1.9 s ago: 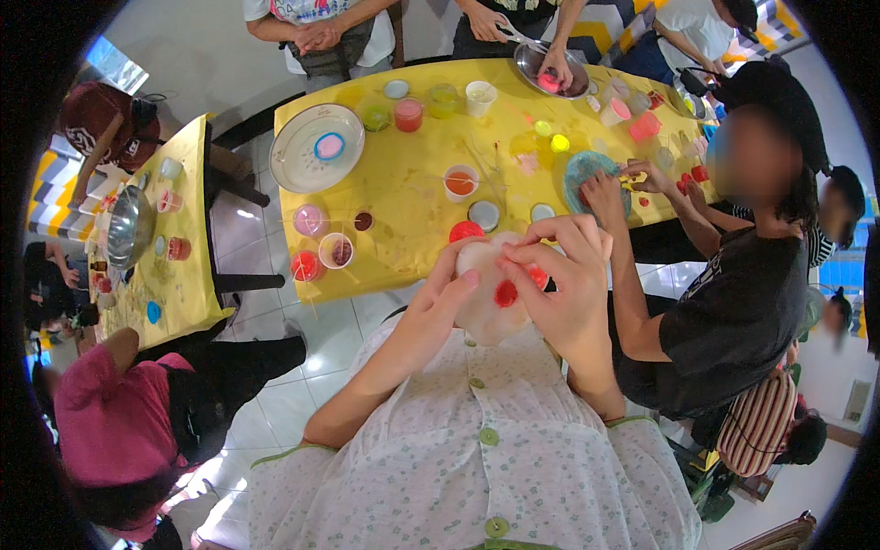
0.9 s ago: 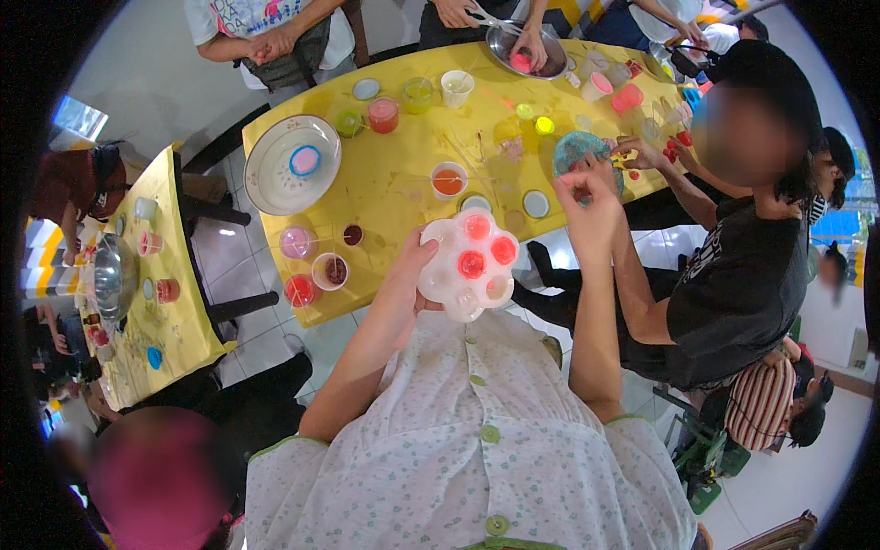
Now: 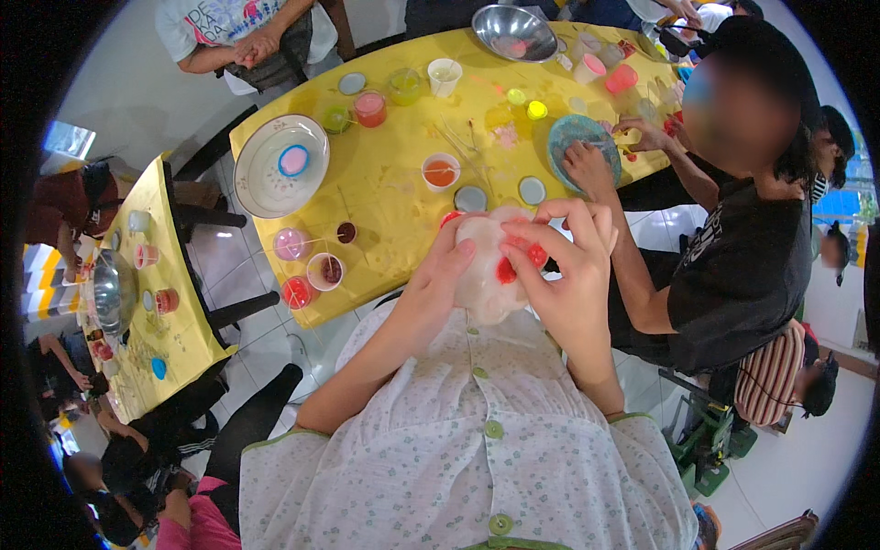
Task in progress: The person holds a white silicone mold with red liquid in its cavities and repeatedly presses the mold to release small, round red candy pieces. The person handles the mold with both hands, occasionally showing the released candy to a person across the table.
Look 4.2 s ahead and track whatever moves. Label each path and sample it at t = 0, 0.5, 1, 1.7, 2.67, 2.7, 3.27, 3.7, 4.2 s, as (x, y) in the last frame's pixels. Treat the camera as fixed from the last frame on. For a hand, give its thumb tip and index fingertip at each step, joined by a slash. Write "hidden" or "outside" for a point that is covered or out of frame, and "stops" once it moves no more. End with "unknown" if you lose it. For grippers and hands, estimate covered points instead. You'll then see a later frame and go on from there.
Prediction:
white flower-shaped mold: (496, 267) (496, 266) (495, 268) (441, 257) (487, 263) (487, 263) (479, 253) stops
left hand: (469, 236)/(489, 218) (475, 243)/(492, 218) (463, 235)/(486, 221) (390, 232)/(419, 222) (454, 229)/(471, 213) (454, 229)/(472, 213) (443, 222)/(462, 204) stops
right hand: (516, 253)/(519, 232) (512, 251)/(521, 238) (515, 256)/(521, 245) (523, 152)/(528, 150) (508, 254)/(511, 234) (509, 253)/(512, 233) (509, 253)/(513, 240) (505, 260)/(510, 248) (500, 267)/(493, 251)

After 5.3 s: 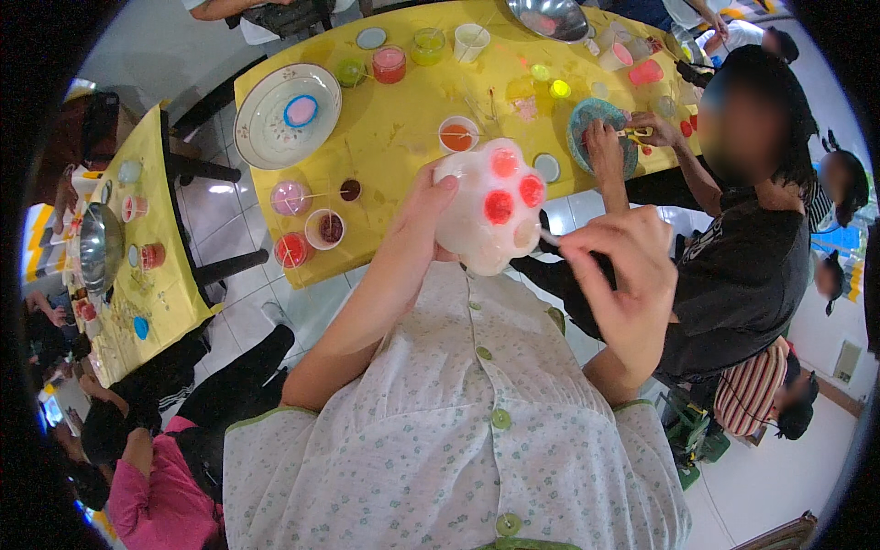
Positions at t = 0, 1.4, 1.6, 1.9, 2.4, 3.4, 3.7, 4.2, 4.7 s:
white flower-shaped mold: (491, 206) (499, 213) (501, 211) (494, 201) (499, 193) (494, 194) (495, 192) (498, 192) (443, 187)
left hand: (448, 174)/(460, 163) (464, 184)/(473, 169) (469, 187)/(475, 168) (466, 187)/(464, 162) (466, 188)/(463, 154) (449, 183)/(458, 154) (453, 184)/(460, 155) (441, 181)/(462, 154) (381, 179)/(405, 160)
right hand: (574, 252)/(580, 240) (530, 255)/(520, 237) (522, 254)/(520, 237) (513, 248)/(515, 233) (516, 246)/(524, 221) (527, 260)/(535, 248) (513, 262)/(521, 248) (512, 270)/(518, 254) (557, 124)/(564, 123)

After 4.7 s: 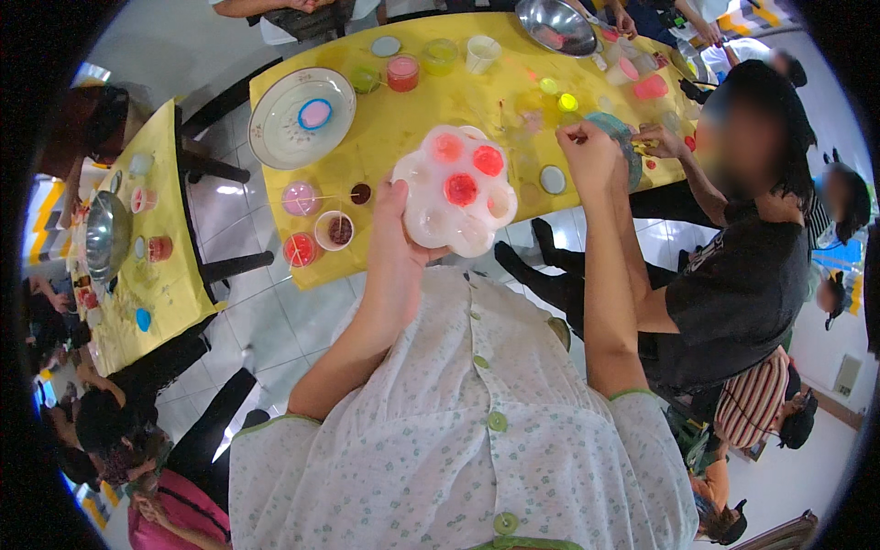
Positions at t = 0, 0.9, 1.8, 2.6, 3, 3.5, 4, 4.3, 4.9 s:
white flower-shaped mold: (455, 190) (547, 235) (546, 256) (550, 258) (553, 253) (551, 255) (491, 229) (495, 228) (562, 235)
left hand: (397, 179)/(419, 163) (499, 207)/(508, 194) (517, 230)/(525, 218) (533, 233)/(536, 220) (536, 227)/(537, 220) (523, 212)/(534, 212) (439, 189)/(479, 194) (433, 186)/(477, 191) (518, 187)/(546, 192)
right hand: (564, 135)/(570, 134) (630, 237)/(631, 223) (556, 245)/(563, 211) (559, 257)/(567, 228) (559, 241)/(572, 229) (567, 206)/(576, 202) (562, 102)/(572, 103) (567, 98)/(572, 90) (591, 248)/(594, 231)

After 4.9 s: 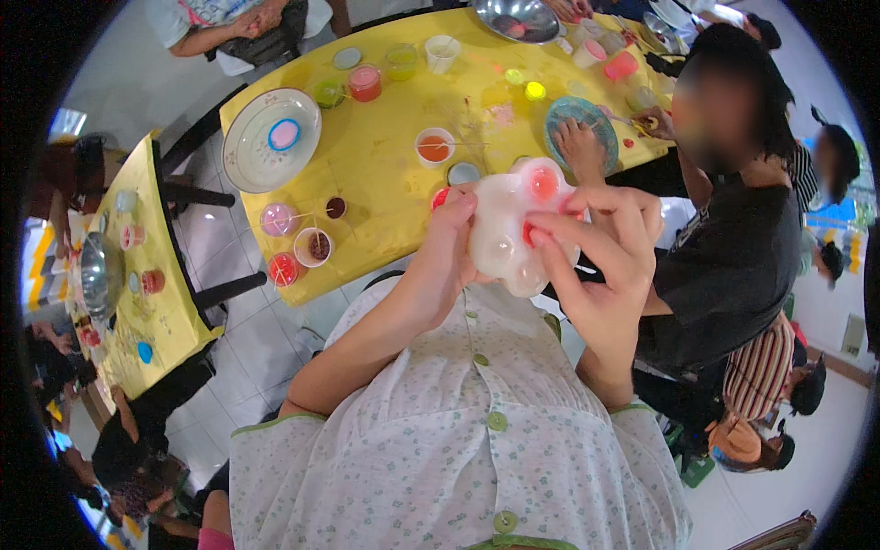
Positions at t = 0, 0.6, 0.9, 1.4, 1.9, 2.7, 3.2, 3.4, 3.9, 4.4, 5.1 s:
white flower-shaped mold: (523, 228) (528, 270) (514, 273) (473, 254) (456, 236) (532, 227) (513, 214) (505, 217) (508, 248) (542, 222) (547, 224)
left hand: (468, 185)/(505, 186) (498, 225)/(510, 221) (488, 235)/(497, 229) (419, 222)/(444, 212) (396, 216)/(433, 202) (483, 212)/(494, 176) (450, 223)/(443, 211) (449, 229)/(437, 220) (441, 274)/(443, 269) (466, 499)/(487, 468) (616, 502)/(649, 472)
right hand: (551, 239)/(550, 221) (564, 242)/(563, 227) (542, 239)/(543, 225) (551, 89)/(557, 87) (549, 132)/(537, 120) (592, 241)/(550, 210) (578, 225)/(536, 193) (568, 226)/(527, 195) (558, 233)/(522, 217) (593, 216)/(556, 190) (597, 227)/(569, 201)

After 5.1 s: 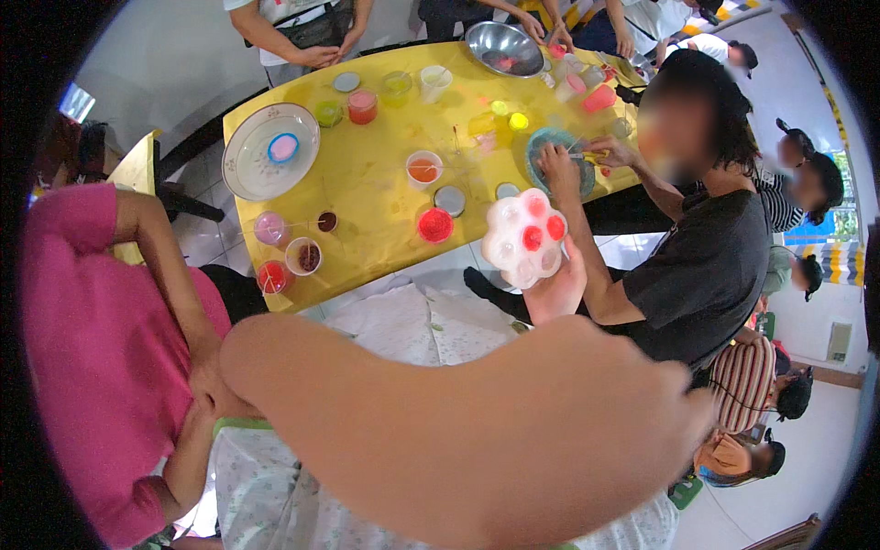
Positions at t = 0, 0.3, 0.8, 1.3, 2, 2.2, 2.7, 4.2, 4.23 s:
white flower-shaped mold: (525, 238) (518, 238) (522, 232) (493, 245) (452, 259) (456, 257) (483, 244) (505, 241) (504, 241)
left hand: (619, 459)/(646, 424) (658, 466)/(675, 436) (604, 462)/(620, 450) (432, 235)/(434, 207) (451, 303)/(428, 232) (452, 302)/(431, 231) (490, 290)/(457, 208) (472, 252)/(474, 216) (469, 246)/(472, 216)
right hand: (573, 238)/(546, 217) (564, 236)/(537, 215) (565, 230)/(536, 210) (548, 240)/(514, 221) (485, 314)/(476, 234) (489, 312)/(478, 232) (506, 303)/(507, 223) (531, 298)/(526, 217) (531, 298)/(525, 217)

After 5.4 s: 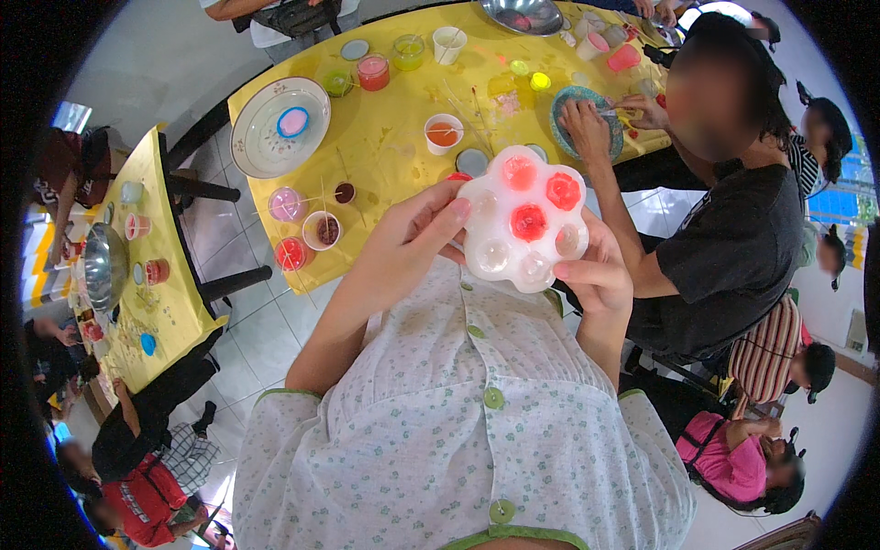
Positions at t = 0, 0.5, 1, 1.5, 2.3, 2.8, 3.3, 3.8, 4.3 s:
white flower-shaped mold: (524, 220) (536, 217) (551, 213) (550, 212) (579, 232) (593, 246) (597, 238) (595, 232) (603, 218)
left hand: (465, 203)/(481, 193) (429, 173)/(459, 182) (414, 173)/(422, 196) (430, 176)/(456, 196) (507, 240)/(487, 234) (525, 250)/(533, 242) (516, 245)/(519, 230) (521, 234)/(524, 212) (541, 182)/(553, 175)
right hand: (558, 276)/(542, 194) (574, 272)/(554, 192) (583, 270)/(569, 190) (582, 266)/(568, 188) (607, 285)/(598, 217) (616, 294)/(609, 231) (622, 284)/(610, 218) (620, 276)/(608, 213) (625, 264)/(614, 201)

